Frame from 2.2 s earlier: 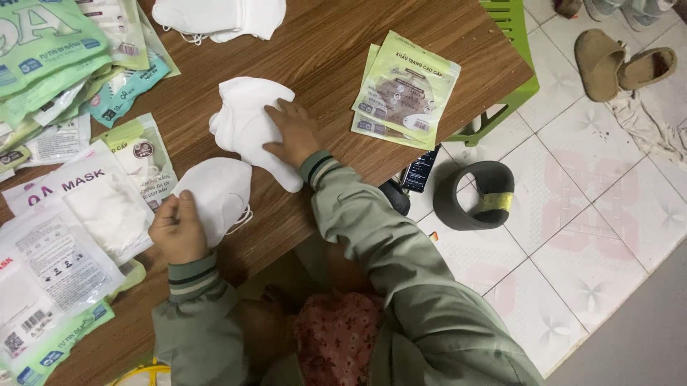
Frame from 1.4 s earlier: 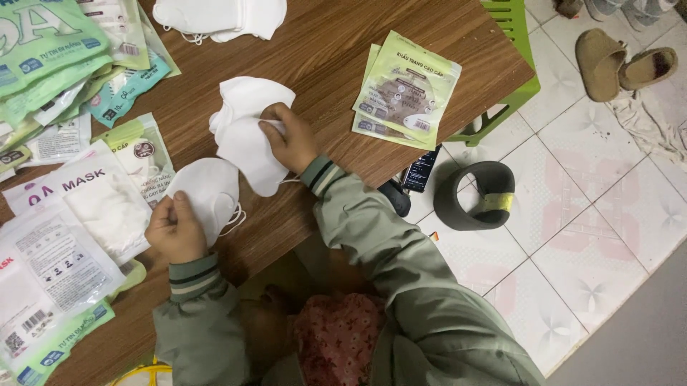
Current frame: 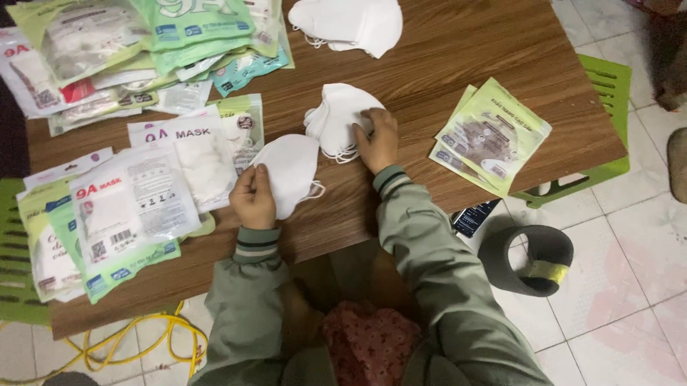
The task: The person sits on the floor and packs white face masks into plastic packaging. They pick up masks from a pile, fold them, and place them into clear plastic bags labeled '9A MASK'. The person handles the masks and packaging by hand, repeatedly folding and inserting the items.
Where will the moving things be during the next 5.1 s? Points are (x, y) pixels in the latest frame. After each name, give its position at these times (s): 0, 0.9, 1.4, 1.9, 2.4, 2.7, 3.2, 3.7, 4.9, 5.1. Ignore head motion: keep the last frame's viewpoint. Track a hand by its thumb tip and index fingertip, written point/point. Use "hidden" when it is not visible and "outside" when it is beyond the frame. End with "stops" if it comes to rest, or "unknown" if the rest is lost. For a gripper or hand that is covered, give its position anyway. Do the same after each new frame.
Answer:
white folded face mask: (348, 120) (347, 120) (343, 117) (295, 182) hidden hidden hidden hidden hidden hidden
left hand: (258, 167)/(262, 165) (261, 167)/(260, 167) (257, 168)/(257, 167) (263, 166)/(263, 165) (262, 166)/(264, 166) (267, 166)/(267, 162) (287, 174)/(290, 163) (272, 174)/(273, 162) stops
right hand: (355, 124)/(362, 112) (356, 114)/(388, 87) (368, 99)/(368, 96) (314, 151)/(316, 142) (311, 154)/(315, 143) (302, 160)/(305, 144) (321, 135)/(319, 130) (322, 147)/(326, 127) (345, 147)/(366, 112) (346, 146)/(369, 122)

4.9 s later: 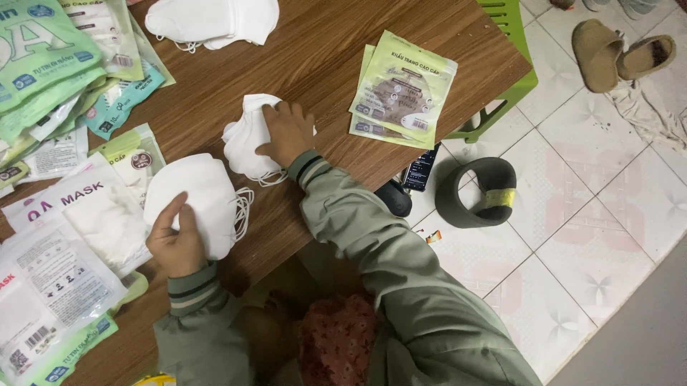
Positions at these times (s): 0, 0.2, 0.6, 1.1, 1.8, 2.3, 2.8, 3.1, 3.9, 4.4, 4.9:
stack of white face masks: (194, 203) (194, 202) (193, 203) (193, 203) (204, 199) (212, 207) (208, 203) (206, 202) (211, 199) stops
white folded face mask: (258, 134) (258, 134) (258, 134) (252, 137) (244, 220) (231, 215) hidden hidden hidden hidden hidden
left hand: (185, 209)/(182, 196) (185, 209)/(182, 196) (184, 210)/(182, 196) (184, 208)/(183, 196) (204, 201)/(211, 198) (206, 199)/(211, 200) (185, 206)/(189, 204) (187, 197)/(192, 195) (190, 197)/(197, 196) (192, 189)/(198, 189) (188, 192)/(192, 191)
right hand: (257, 151)/(265, 107) (258, 149)/(274, 116) (258, 150)/(272, 113) (262, 147)/(266, 129) (230, 211)/(216, 190) (224, 192)/(220, 179) (256, 147)/(263, 105) (254, 151)/(267, 101) (255, 152)/(266, 99) (255, 160)/(266, 114) (260, 158)/(269, 123)

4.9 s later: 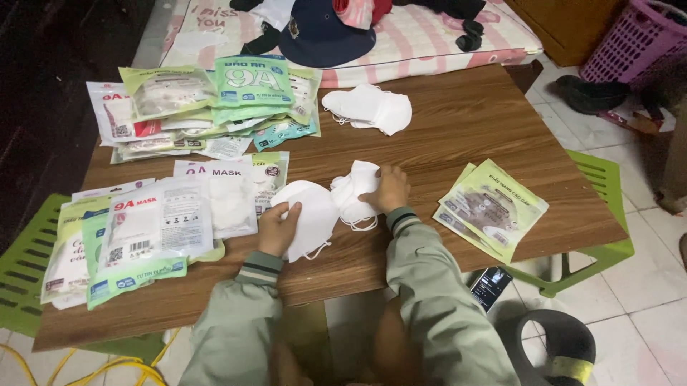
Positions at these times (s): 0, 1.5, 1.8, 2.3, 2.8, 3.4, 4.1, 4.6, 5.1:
stack of white face masks: (306, 214) (311, 211) (310, 210) (305, 205) (321, 211) (307, 202) (314, 205) (308, 204) (300, 202)
white folded face mask: (359, 192) (363, 198) (364, 198) (346, 206) (335, 218) hidden hidden hidden hidden
white folded face mask: hidden hidden hidden hidden (372, 184) (372, 184) (372, 184) (369, 186) (364, 172)
left hand: (294, 202)/(295, 204) (300, 194)/(302, 198) (299, 195)/(303, 199) (300, 195)/(304, 199) (315, 195)/(319, 202) (301, 194)/(298, 199) (305, 193)/(305, 204) (301, 193)/(301, 206) (288, 192)/(276, 215)
right hand: (360, 197)/(378, 177) (368, 204)/(379, 180) (375, 187)/(381, 178) (355, 186)/(355, 181) (343, 192)/(345, 193) (368, 193)/(387, 169) (365, 197)/(391, 162) (377, 172)/(378, 166) (369, 166)/(367, 163)

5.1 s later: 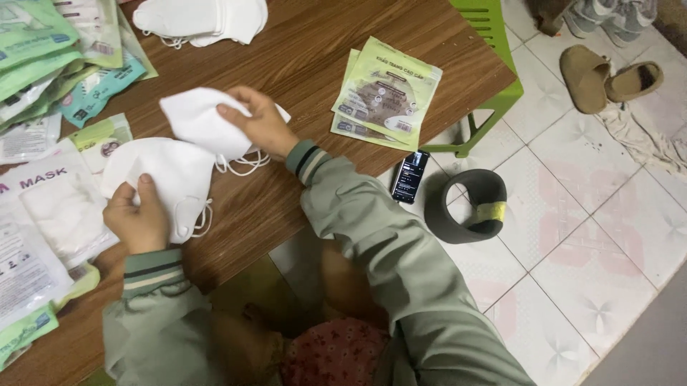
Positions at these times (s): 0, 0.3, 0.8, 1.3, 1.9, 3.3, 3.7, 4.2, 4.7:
stack of white face masks: (164, 182) (160, 186) (196, 179) (193, 180) (185, 179) (185, 181) (185, 181) (178, 183) (195, 181)
white folded face mask: (209, 121) (206, 110) (201, 178) hidden hidden hidden hidden hidden hidden
white folded face mask: hidden hidden (241, 125) (241, 125) (241, 125) (241, 125) (252, 138) (241, 126) (192, 181)
left hand: (140, 177)/(139, 211) (143, 176)/(153, 200) (163, 173)/(172, 173) (170, 171)/(175, 171) (168, 179)/(144, 149) (169, 177)/(172, 167) (170, 177)/(173, 168) (161, 175)/(164, 168) (163, 162)/(173, 166)
right hand: (220, 107)/(217, 102) (238, 86)/(237, 81) (209, 141)/(212, 139) (228, 122)/(231, 115) (254, 129)/(269, 91) (266, 144)/(263, 107) (270, 141)/(268, 123) (241, 112)/(245, 93) (207, 158)/(208, 142)

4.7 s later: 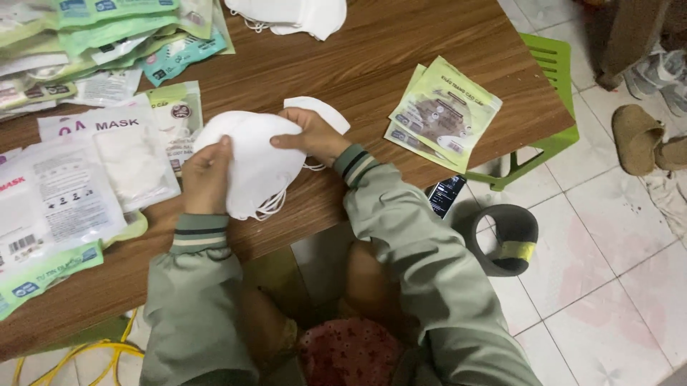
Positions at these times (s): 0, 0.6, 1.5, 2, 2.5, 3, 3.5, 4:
stack of white face masks: (250, 161) (234, 159) (229, 159) (255, 164) (245, 158) (236, 162) (262, 169) (260, 169)
white folded face mask: (318, 116) (318, 116) (284, 124) (247, 172) hidden hidden hidden hidden
left hand: (225, 138)/(232, 142) (214, 144)/(220, 145) (209, 143)/(217, 143) (237, 145)/(244, 147) (228, 142)/(232, 145) (210, 144)/(212, 145) (244, 148)/(243, 172) (236, 147)/(236, 161)
right hand: (268, 142)/(271, 128) (306, 135)/(327, 92) (315, 88)/(315, 84) (273, 134)/(274, 133) (284, 126)/(289, 115) (288, 138)/(289, 134) (309, 133)/(329, 94) (311, 135)/(331, 106)

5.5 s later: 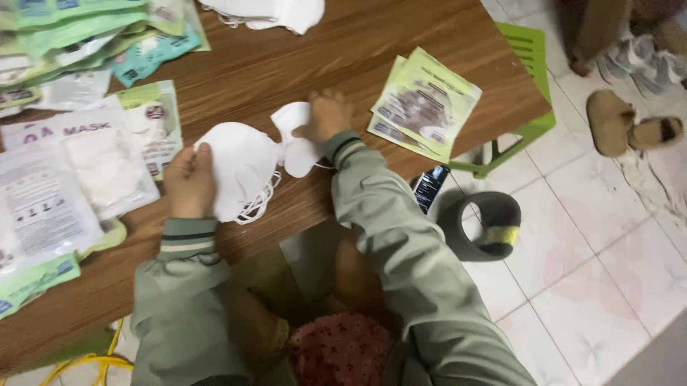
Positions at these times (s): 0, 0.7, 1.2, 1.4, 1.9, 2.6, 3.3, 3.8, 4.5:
white folded face mask: (297, 136) (297, 136) (297, 141) (300, 138) (270, 161) (247, 169) hidden hidden hidden
white folded face mask: hidden hidden hidden hidden hidden (278, 146) (278, 146) (278, 146) (312, 104)
left hand: (205, 146)/(210, 147) (198, 145)/(207, 148) (198, 148)/(207, 151) (198, 148)/(205, 151) (211, 147)/(220, 148) (227, 151)/(233, 148) (217, 158)/(224, 144) (215, 157)/(222, 143) (210, 149)/(210, 147)
right hand: (295, 130)/(311, 99) (294, 134)/(309, 105) (294, 132)/(305, 117) (292, 126)/(302, 106) (264, 151)/(262, 131) (244, 155)/(249, 132) (274, 116)/(281, 104) (305, 127)/(321, 107) (311, 75)/(317, 71)

